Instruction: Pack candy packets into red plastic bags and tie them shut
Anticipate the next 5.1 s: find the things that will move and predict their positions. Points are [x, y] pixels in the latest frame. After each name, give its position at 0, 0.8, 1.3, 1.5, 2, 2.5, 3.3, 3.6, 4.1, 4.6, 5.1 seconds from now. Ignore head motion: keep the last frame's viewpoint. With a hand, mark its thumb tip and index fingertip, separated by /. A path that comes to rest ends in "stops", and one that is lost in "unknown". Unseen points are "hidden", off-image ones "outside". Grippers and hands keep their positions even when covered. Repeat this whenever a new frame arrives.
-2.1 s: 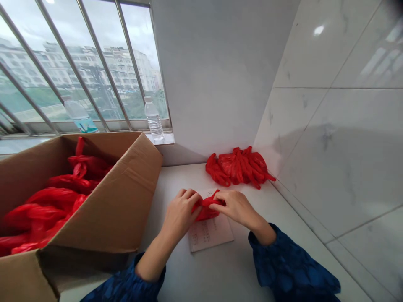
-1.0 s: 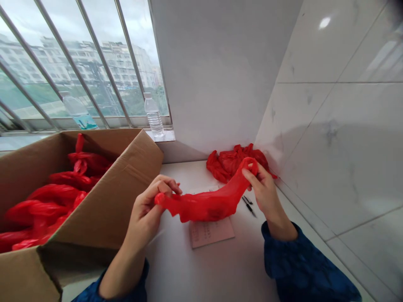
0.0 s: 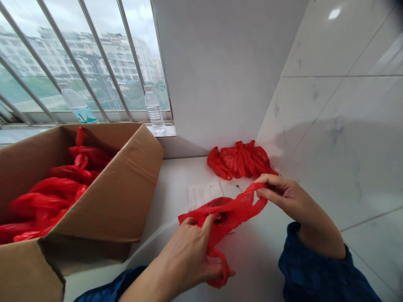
red plastic bag of candy: [220, 216] [219, 222] [219, 217] [218, 216] [223, 214] [221, 213] [215, 213] [212, 212] [204, 201] [207, 208] [212, 215]
left hand: [231, 281]/[221, 233] [217, 291]/[205, 266] [202, 260]/[220, 229] [182, 268]/[225, 226] [220, 215]/[223, 216] [213, 209]/[216, 211] unknown
right hand: [256, 189]/[251, 193] [254, 205]/[256, 212] [255, 199]/[260, 203] [256, 203]/[260, 204] [256, 210]/[261, 213] [253, 206]/[257, 209] [255, 202]/[256, 204] [261, 193]/[263, 196] [245, 169]/[243, 157] [220, 187]/[225, 161] [219, 178]/[210, 181]

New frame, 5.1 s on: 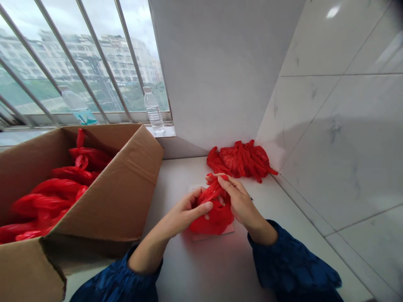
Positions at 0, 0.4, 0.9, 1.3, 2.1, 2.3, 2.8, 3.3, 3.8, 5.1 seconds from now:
red plastic bag of candy: [211, 214] [206, 215] [204, 215] [205, 213] [195, 200] [198, 210] [202, 211] [206, 212] [204, 216] [204, 217]
left hand: [213, 202]/[214, 204] [203, 187]/[202, 188] [204, 188]/[210, 186] [201, 186]/[208, 183] [160, 179]/[162, 170] [175, 177]/[176, 170] [195, 187]/[197, 189] [199, 205]/[193, 191] [200, 208]/[198, 195] [199, 209]/[198, 196]
right hand: [218, 178]/[209, 181] [209, 194]/[208, 197] [211, 190]/[209, 195] [213, 190]/[208, 191] [250, 191]/[255, 198] [224, 200]/[231, 201] [232, 210]/[239, 218] [211, 199]/[208, 181] [202, 209]/[201, 192] [202, 210]/[201, 195]

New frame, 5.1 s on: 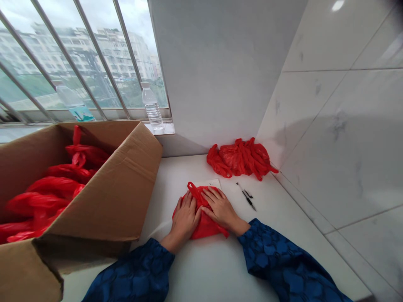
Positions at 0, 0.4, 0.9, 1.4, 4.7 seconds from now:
red plastic bag of candy: [203, 216] [203, 216] [204, 216] [204, 214] [108, 155]
left hand: [199, 208]/[197, 195] [199, 208]/[197, 195] [199, 208]/[198, 195] [194, 201]/[194, 192] [148, 261]/[167, 250]

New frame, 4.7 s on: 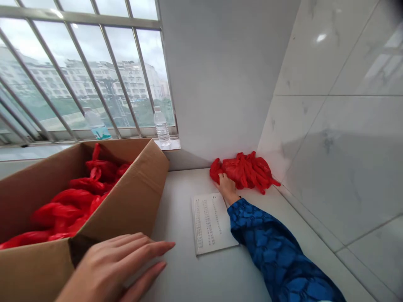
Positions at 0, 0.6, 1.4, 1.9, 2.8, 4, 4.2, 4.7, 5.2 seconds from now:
red plastic bag of candy: [217, 171] [211, 217] [210, 211] [211, 217] [211, 211] [214, 207] [216, 216] [217, 211] [214, 206]
left hand: [161, 262]/[179, 251] [205, 200]/[206, 197] [202, 202]/[204, 205] [210, 205]/[211, 202] [198, 201]/[200, 203] [201, 195]/[203, 197] [207, 201]/[212, 196] [205, 203]/[210, 192] [194, 191]/[190, 187]
right hand: [217, 181]/[217, 178] [226, 199]/[218, 200] [226, 201]/[228, 204] [228, 207]/[229, 208] [227, 202]/[231, 203] [228, 191]/[230, 195] [220, 198]/[220, 193] [224, 192]/[226, 181] [241, 185]/[245, 171]

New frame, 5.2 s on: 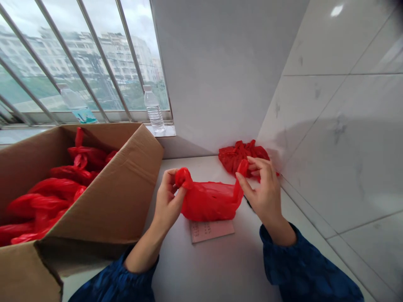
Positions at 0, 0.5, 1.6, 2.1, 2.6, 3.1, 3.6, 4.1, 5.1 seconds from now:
red plastic bag of candy: [210, 200] [213, 207] [209, 209] [213, 210] [209, 212] [210, 220] stops
pink candy packet with heart label: hidden hidden hidden hidden [212, 203] [210, 203] [210, 193] [211, 193] [213, 196]
left hand: [188, 182]/[184, 178] [209, 204]/[206, 214] [194, 220]/[191, 214] unknown
right hand: [240, 177]/[246, 162] [219, 230]/[215, 210] [224, 215]/[212, 203] [224, 202]/[213, 200] unknown

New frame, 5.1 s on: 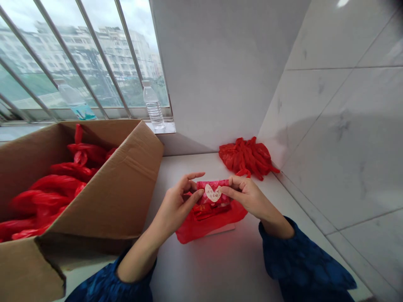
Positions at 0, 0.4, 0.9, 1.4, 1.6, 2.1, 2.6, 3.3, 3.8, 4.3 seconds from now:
red plastic bag of candy: [211, 217] [211, 217] [212, 207] [210, 211] [211, 215] [211, 215] [211, 215] [211, 211] [213, 207] [212, 204]
pink candy packet with heart label: [213, 193] [215, 201] hidden hidden hidden hidden hidden hidden hidden hidden
left hand: [202, 190]/[204, 176] [201, 194]/[204, 180] [202, 209]/[204, 203] [202, 204]/[204, 194] [203, 200]/[209, 190] [209, 201]/[212, 189] [207, 202]/[209, 188] [198, 213]/[200, 206] [202, 223]/[204, 207] [196, 218]/[197, 201]
right hand: [220, 188]/[229, 195] [223, 200]/[226, 207] [227, 206]/[216, 193] [216, 207]/[214, 198] [214, 208]/[213, 200] [213, 203]/[214, 202] [216, 203]/[210, 191] [230, 196]/[223, 190] [219, 193]/[213, 191] [219, 194]/[213, 190]

